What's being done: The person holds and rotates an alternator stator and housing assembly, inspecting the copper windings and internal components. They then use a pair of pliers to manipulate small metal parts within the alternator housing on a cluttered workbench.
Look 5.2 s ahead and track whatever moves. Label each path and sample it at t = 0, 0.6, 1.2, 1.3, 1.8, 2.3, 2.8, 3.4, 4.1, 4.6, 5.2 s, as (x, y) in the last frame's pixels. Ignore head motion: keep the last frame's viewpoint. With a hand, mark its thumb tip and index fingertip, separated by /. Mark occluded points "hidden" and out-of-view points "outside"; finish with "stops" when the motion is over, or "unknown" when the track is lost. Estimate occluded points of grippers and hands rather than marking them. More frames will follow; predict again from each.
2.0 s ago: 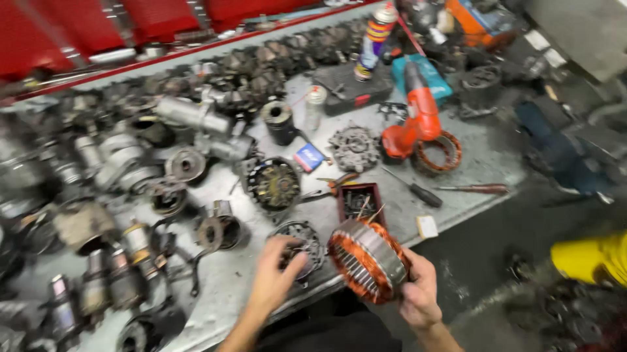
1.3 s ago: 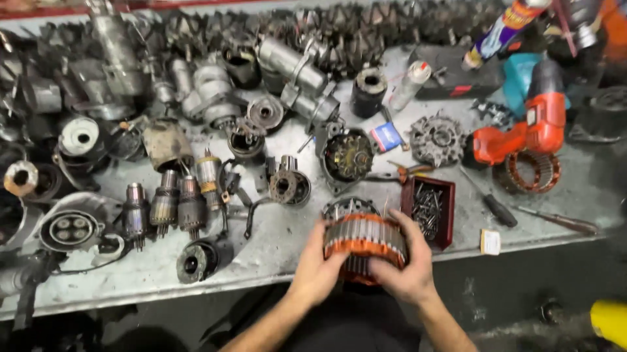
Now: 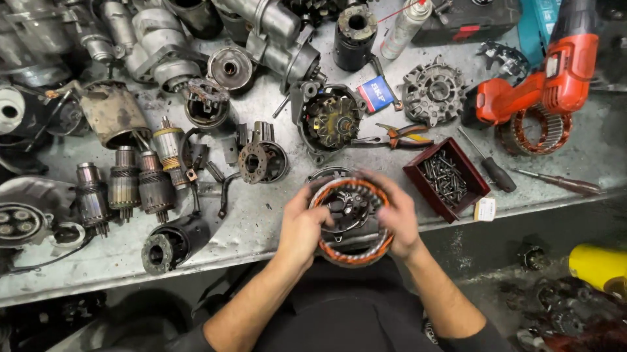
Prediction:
copper-wound stator ring: (353, 221) (360, 215) (351, 216) (351, 202) (355, 197) (346, 212) (342, 209) (343, 200) stops
left hand: (327, 217)/(331, 179) (340, 225)/(326, 171) (315, 214)/(322, 185) (313, 200)/(319, 178) (338, 207)/(325, 158) (326, 221)/(315, 181) (323, 217)/(310, 183) (328, 207)/(307, 177) (326, 202)/(309, 175) (321, 203)/(311, 180) (317, 196)/(312, 181)
right hand: (380, 213)/(370, 170) (399, 199)/(386, 166) (377, 215)/(374, 173) (388, 199)/(376, 164) (386, 206)/(380, 163) (378, 215)/(370, 175) (373, 207)/(364, 174) (393, 188)/(365, 166) (391, 192)/(367, 164) (396, 199)/(366, 168) (366, 230)/(366, 162)

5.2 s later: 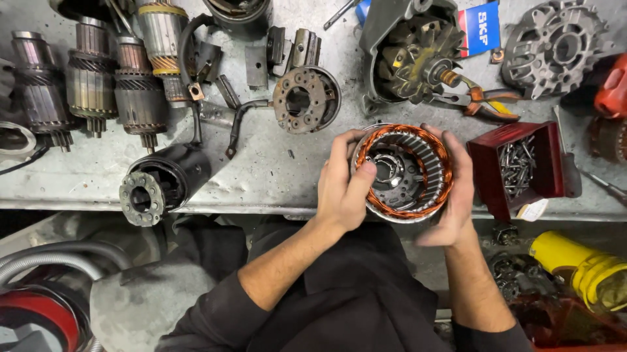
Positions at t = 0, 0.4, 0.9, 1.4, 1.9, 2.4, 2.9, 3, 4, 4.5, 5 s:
copper-wound stator ring: (404, 173) (415, 170) (408, 166) (409, 160) (407, 167) (403, 166) (404, 166) (403, 164) (415, 162) (409, 164) (408, 163)
left hand: (371, 162)/(364, 132) (370, 156)/(371, 129) (370, 153)/(368, 128) (378, 154)/(369, 124) (381, 140)/(371, 131) (368, 136)/(368, 123) (360, 146)/(360, 126) (358, 147)/(363, 131) (362, 149)/(369, 126) (384, 192)/(371, 125) (386, 215)/(374, 126)
right hand: (435, 235)/(452, 130) (392, 219)/(442, 179) (376, 208)/(436, 176) (382, 202)/(436, 165) (385, 205)/(441, 176) (381, 203)/(435, 178) (381, 202)/(436, 183) (381, 199)/(438, 180) (380, 198)/(445, 182) (380, 198)/(444, 180) (383, 198)/(445, 167)

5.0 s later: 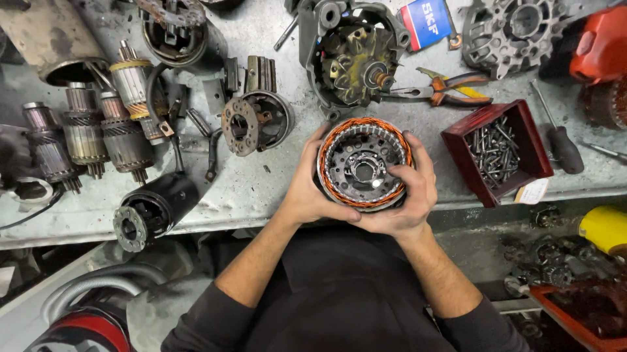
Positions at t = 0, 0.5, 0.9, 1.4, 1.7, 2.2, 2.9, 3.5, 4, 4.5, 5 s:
copper-wound stator ring: (365, 164) (361, 162) (365, 163) (366, 160) (366, 160) (370, 157) (397, 212) (496, 307) (421, 261) (433, 272) (424, 289)
aluminium alternator end housing: (363, 171) (361, 173) (362, 171) (363, 170) (362, 170) (364, 168) (376, 202) (391, 275) (361, 246) (377, 261) (374, 281)
left hand: (355, 217)/(334, 133) (355, 212)/(333, 134) (357, 212)/(336, 137) (356, 208)/(337, 134) (357, 209)/(333, 134) (360, 204)/(334, 130) (357, 272)/(340, 164) outside/(387, 150) (358, 325)/(367, 159) (365, 328)/(381, 184) (361, 339)/(386, 205)
right hand: (345, 202)/(395, 164) (341, 202)/(395, 158) (341, 203)/(396, 161) (341, 201)/(398, 164) (351, 198)/(404, 154) (361, 215)/(416, 131) (444, 218)/(442, 164) (567, 331)/(538, 208) (414, 327)/(458, 180) (438, 308)/(441, 182) (410, 337)/(437, 203)

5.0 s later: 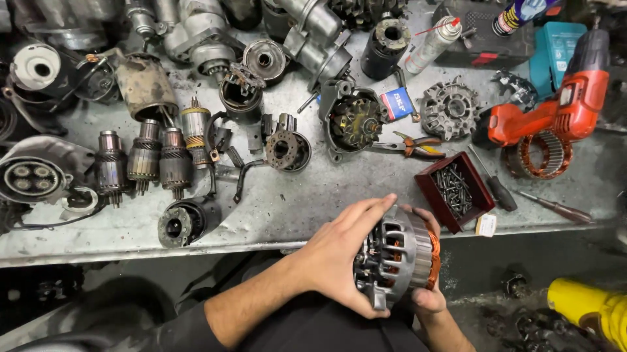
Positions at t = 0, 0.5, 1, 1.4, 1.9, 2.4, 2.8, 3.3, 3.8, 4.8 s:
copper-wound stator ring: (421, 256) (421, 258) (385, 239) (362, 242) (351, 233) (339, 254) (338, 253) (337, 229) (324, 222) (326, 220)
aluminium alternator end housing: (385, 258) (376, 261) (378, 269) (384, 273) (379, 260) (369, 264) (368, 264) (367, 232) (351, 223) (352, 219)
left hand: (381, 311)/(389, 194) (350, 225)/(350, 187) (331, 210)/(371, 214) (350, 220)/(367, 223) (357, 228)/(365, 225) (351, 240)/(362, 244) (350, 260)/(362, 242) (362, 265)/(369, 235) (340, 221)/(346, 211) (351, 221)/(348, 204)
right hand: (418, 290)/(419, 207) (443, 272)/(394, 203) (452, 290)/(406, 216) (430, 251)/(397, 222) (434, 237)/(408, 211) (363, 294)/(376, 221) (367, 298)/(370, 226) (361, 293)/(385, 212) (344, 258)/(368, 203) (344, 241)/(370, 203)

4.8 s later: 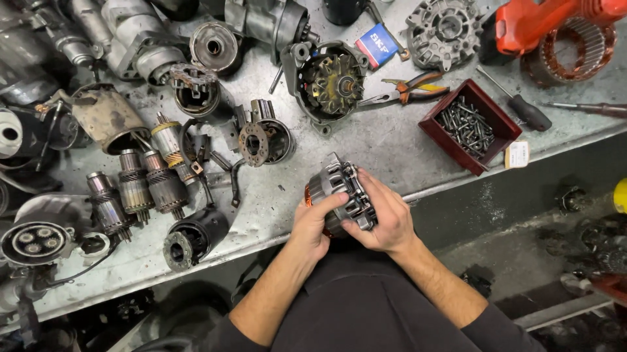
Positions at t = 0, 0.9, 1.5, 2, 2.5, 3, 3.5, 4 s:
left hand: (345, 197)/(342, 178) (332, 202)/(342, 179) (337, 205)/(328, 189) (333, 204)/(340, 180) (335, 203)/(336, 180) (340, 202)/(337, 183) (336, 208)/(336, 182) (344, 203)/(336, 182)
right hand: (341, 220)/(362, 174) (345, 217)/(360, 174) (342, 227)/(357, 180) (347, 221)/(357, 181) (350, 220)/(361, 180) (353, 219)/(356, 193) (352, 215)/(361, 182) (359, 212)/(366, 180)

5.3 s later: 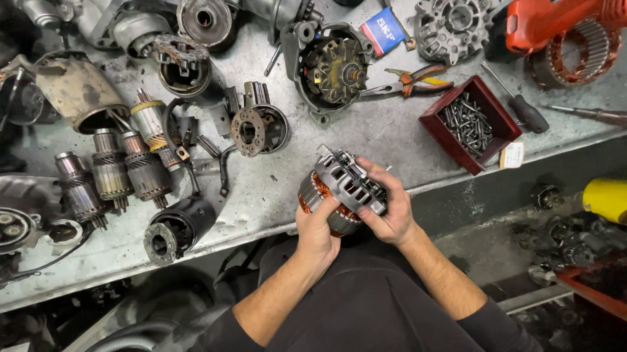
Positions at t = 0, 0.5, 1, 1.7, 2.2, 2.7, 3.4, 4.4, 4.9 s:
copper-wound stator ring: (323, 203) (325, 207) (324, 206) (314, 197) (314, 205) (324, 217) (317, 217) (323, 217) (327, 215)
aluminium alternator end housing: (351, 183) (349, 184) (349, 185) (345, 189) (346, 197) (353, 202) (348, 210) (355, 212) (362, 212)
left hand: (337, 197)/(332, 175) (315, 195)/(332, 171) (304, 187)/(328, 174) (334, 187)/(333, 170) (331, 200)/(330, 176) (324, 178)/(338, 183) (335, 209)/(313, 178) (328, 206)/(340, 203) (342, 213)/(345, 199)
right hand: (360, 207)/(370, 175) (353, 212)/(365, 172) (350, 215)/(364, 171) (345, 225)/(365, 169) (360, 214)/(368, 151) (362, 228)/(353, 164) (353, 250)/(344, 174) (358, 252)/(353, 181) (361, 251)/(361, 180)

